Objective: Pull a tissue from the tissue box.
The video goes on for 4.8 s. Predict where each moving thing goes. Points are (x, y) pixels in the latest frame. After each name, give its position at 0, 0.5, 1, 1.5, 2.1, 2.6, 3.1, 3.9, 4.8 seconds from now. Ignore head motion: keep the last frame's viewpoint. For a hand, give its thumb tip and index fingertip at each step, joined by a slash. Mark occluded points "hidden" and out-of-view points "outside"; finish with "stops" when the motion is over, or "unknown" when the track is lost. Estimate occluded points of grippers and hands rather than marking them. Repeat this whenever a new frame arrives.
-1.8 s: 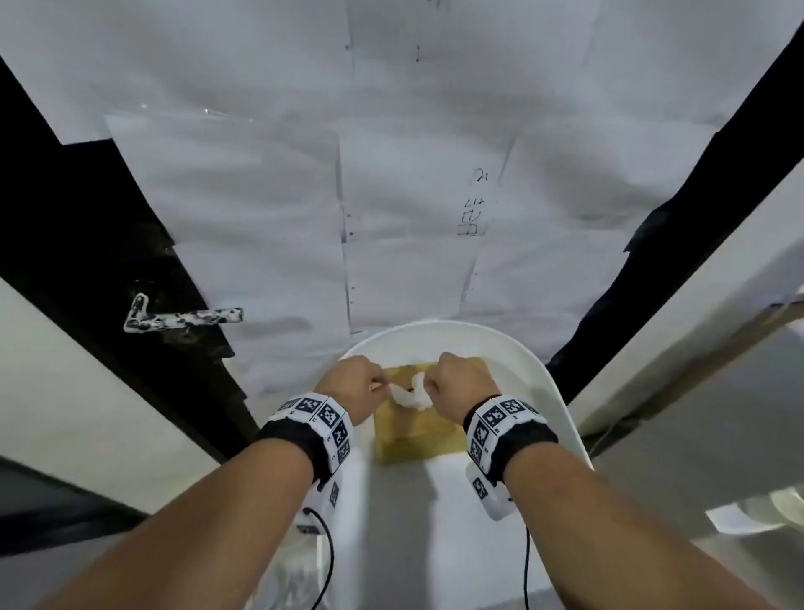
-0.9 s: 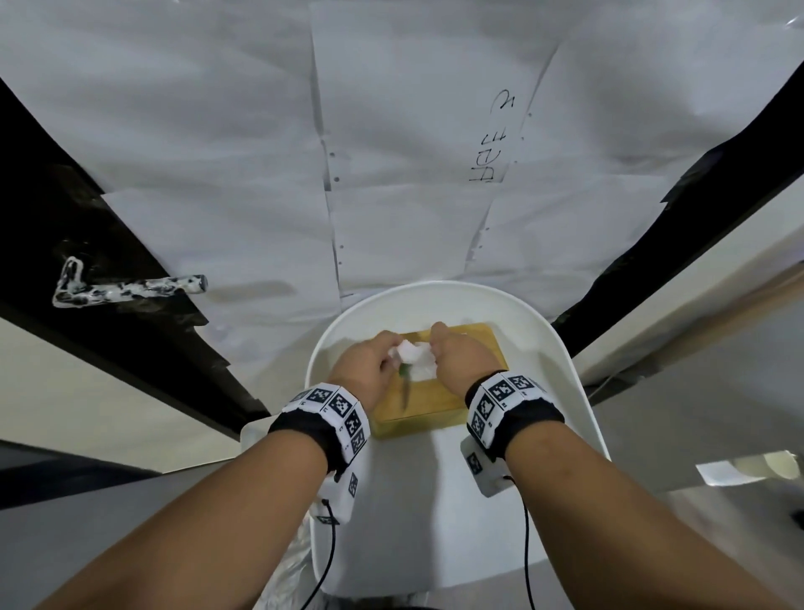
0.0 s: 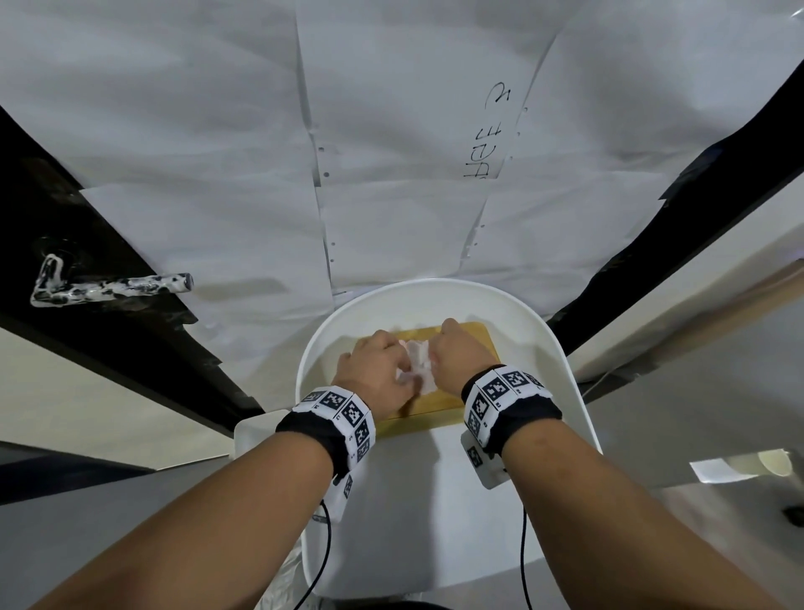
white tissue: (421, 365) (418, 359) (423, 355) (426, 351) (428, 365) (424, 333) (428, 340) (431, 340) (419, 355)
left hand: (413, 374)/(408, 373) (403, 376)/(413, 371) (394, 369)/(403, 375) (391, 376)/(405, 377) (405, 357)/(400, 360) (399, 370)/(412, 366) (413, 372)/(419, 372) (428, 378)/(427, 379) (406, 349)/(399, 325)
right hand: (444, 360)/(436, 358) (445, 350)/(439, 343) (437, 321)/(438, 322) (453, 300)/(449, 301) (452, 342)/(430, 328) (449, 304)/(451, 297) (452, 323)/(452, 318) (450, 326)/(450, 321) (432, 324)/(428, 327)

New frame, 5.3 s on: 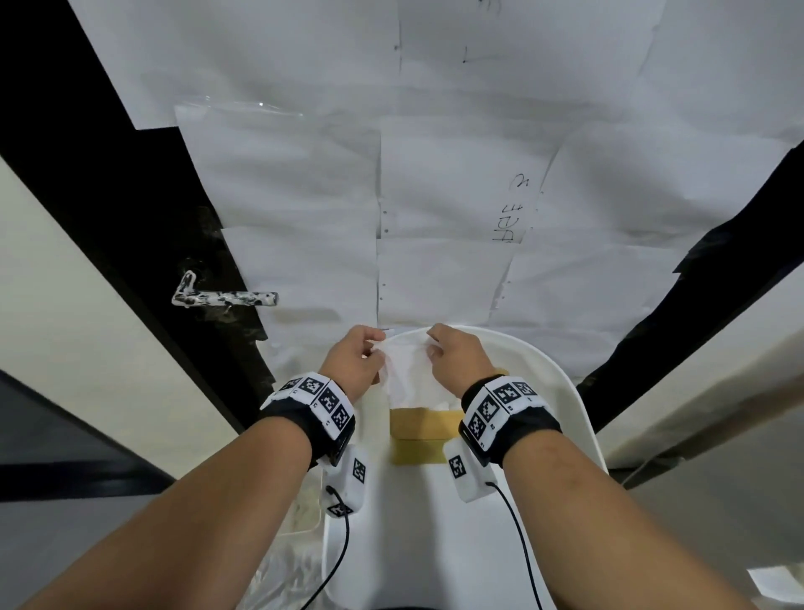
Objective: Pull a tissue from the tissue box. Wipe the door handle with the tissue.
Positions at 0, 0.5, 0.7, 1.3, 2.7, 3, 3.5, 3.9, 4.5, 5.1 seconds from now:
white tissue: (408, 369) (271, 351) (222, 351) (191, 306) (247, 298) (247, 299) (240, 302) (243, 303) (248, 300) (255, 302)
left hand: (378, 351)/(385, 341) (231, 330)/(244, 328) (179, 330)/(191, 330) (158, 289)/(174, 289) (123, 264)/(85, 241) (129, 268)/(87, 243) stops
right hand: (434, 346)/(429, 348) (299, 321)/(307, 326) (245, 317)/(255, 316) (197, 274)/(208, 285) (266, 307)/(262, 302) (269, 301)/(265, 309) (270, 300)/(258, 298) (269, 299)/(260, 303) (276, 303)/(266, 306) (281, 303)/(272, 309)

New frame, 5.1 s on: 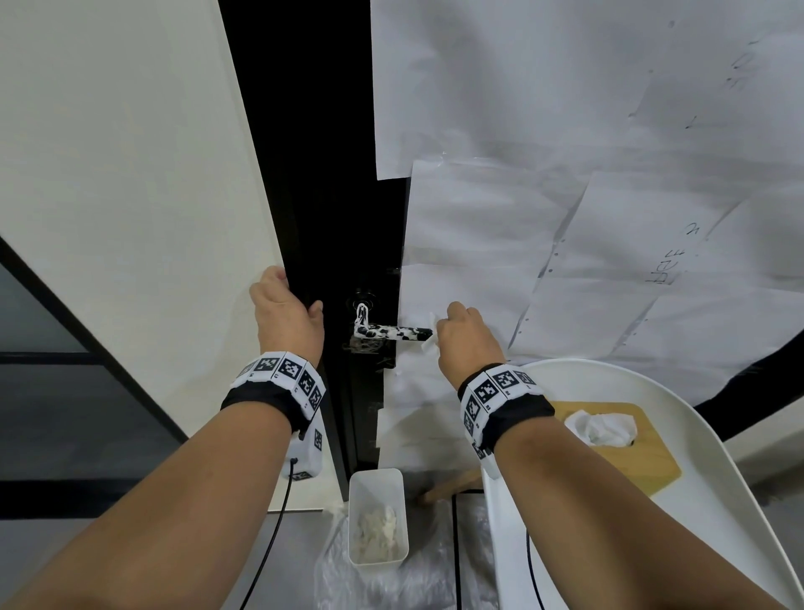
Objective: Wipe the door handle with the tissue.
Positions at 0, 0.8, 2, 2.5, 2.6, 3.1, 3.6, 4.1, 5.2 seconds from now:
white tissue: (432, 336) (418, 337) (414, 336) (420, 337) (415, 338) (413, 335) (419, 336) (417, 336) (417, 346)
left hand: (316, 306)/(284, 276) (317, 307)/(286, 276) (321, 290)/(263, 253) (317, 293)/(264, 246) (315, 288)/(262, 245) (317, 292)/(259, 233) (319, 295)/(260, 238) stops
right hand: (461, 338)/(448, 343) (452, 338)/(442, 348) (443, 335)/(430, 342) (450, 336)/(440, 344) (445, 337)/(434, 344) (440, 334)/(429, 342) (449, 330)/(434, 333) (446, 331)/(432, 334) (439, 357)/(429, 356)

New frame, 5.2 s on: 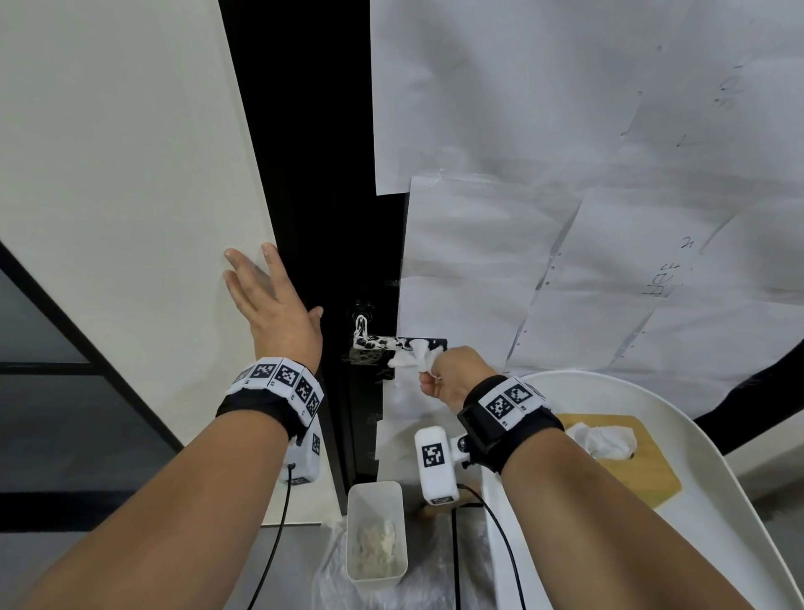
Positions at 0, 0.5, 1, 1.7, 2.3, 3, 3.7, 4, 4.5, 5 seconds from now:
white tissue: (416, 357) (431, 345) (410, 346) (420, 347) (417, 347) (400, 348) (384, 348) (393, 348) (389, 367) (412, 335)
right hand: (437, 369)/(427, 368) (456, 344)/(442, 342) (439, 349)/(425, 354) (444, 344)/(429, 336) (442, 344)/(427, 341) (428, 349)/(413, 350) (407, 356)/(383, 344) (418, 353)/(392, 343) (412, 369)/(387, 361) (429, 332)/(416, 321)

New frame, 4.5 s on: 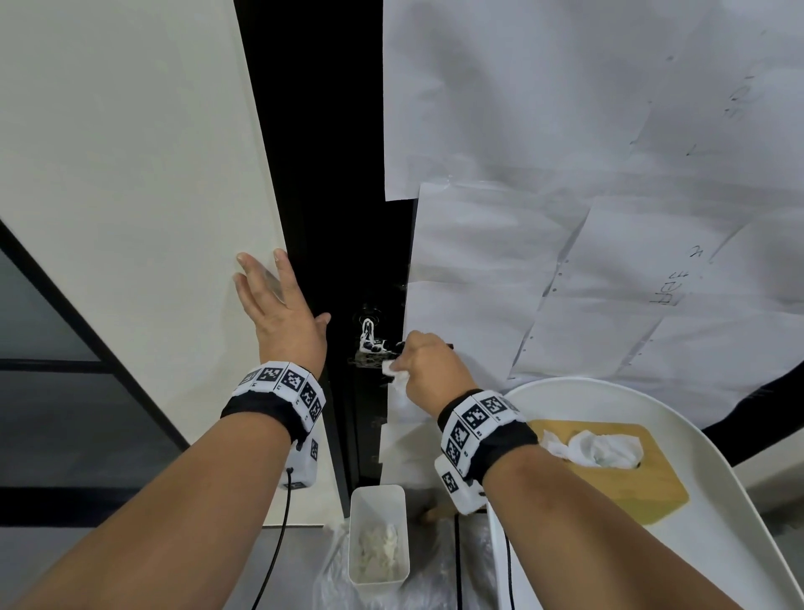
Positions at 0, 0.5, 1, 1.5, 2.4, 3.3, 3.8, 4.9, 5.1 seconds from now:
white tissue: (394, 371) (418, 340) (395, 351) (405, 344) (379, 331) (402, 355) (420, 358) (405, 347) (406, 344)
left hand: (326, 315)/(274, 257) (327, 316)/(272, 257) (325, 320)/(277, 259) (319, 327)/(311, 267) (361, 350)/(350, 353) (393, 337)/(393, 332) (404, 347)/(390, 321) (381, 318)/(386, 298) (387, 328)/(389, 314)
right hand: (418, 373)/(393, 365) (435, 337)/(422, 326) (412, 359)/(398, 346) (424, 336)/(407, 327) (408, 311)/(400, 312) (425, 308)/(420, 298) (432, 319)/(418, 316) (430, 317)/(419, 322) (432, 317)/(420, 323)

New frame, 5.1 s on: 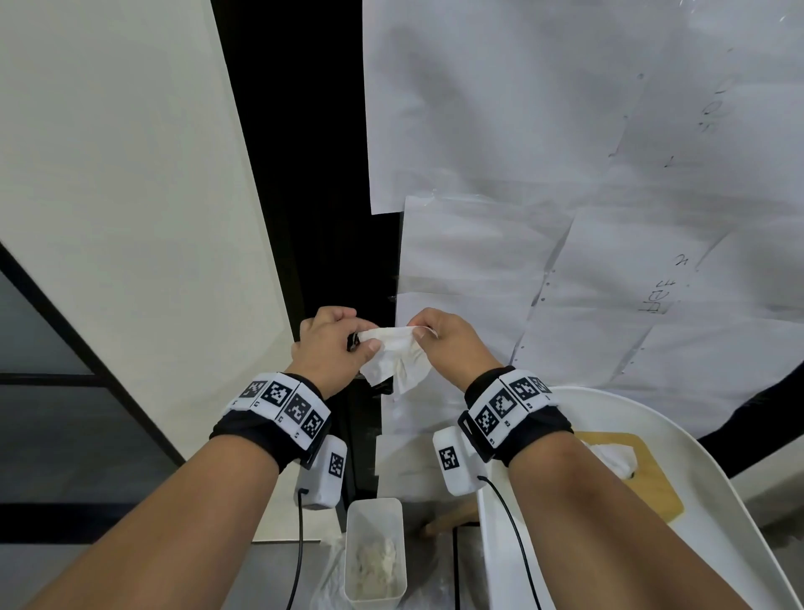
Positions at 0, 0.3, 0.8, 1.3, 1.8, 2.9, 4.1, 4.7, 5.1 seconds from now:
white tissue: (394, 355) (397, 352) (390, 362) (411, 360) (415, 365) (405, 358) (393, 358) (376, 374) (348, 365)
left hand: (376, 339)/(378, 325) (370, 334)/(365, 342) (368, 341)/(359, 337) (395, 360)/(397, 356) (403, 375)/(394, 377) (373, 379)/(391, 372) (366, 381)/(379, 372) (356, 373)/(365, 365) (338, 360)/(337, 361)
right hand: (420, 327)/(408, 333) (426, 326)/(423, 322) (429, 345)/(415, 344) (443, 331)/(427, 325) (437, 351)/(434, 352) (431, 355)/(436, 356) (443, 363)/(426, 365) stops

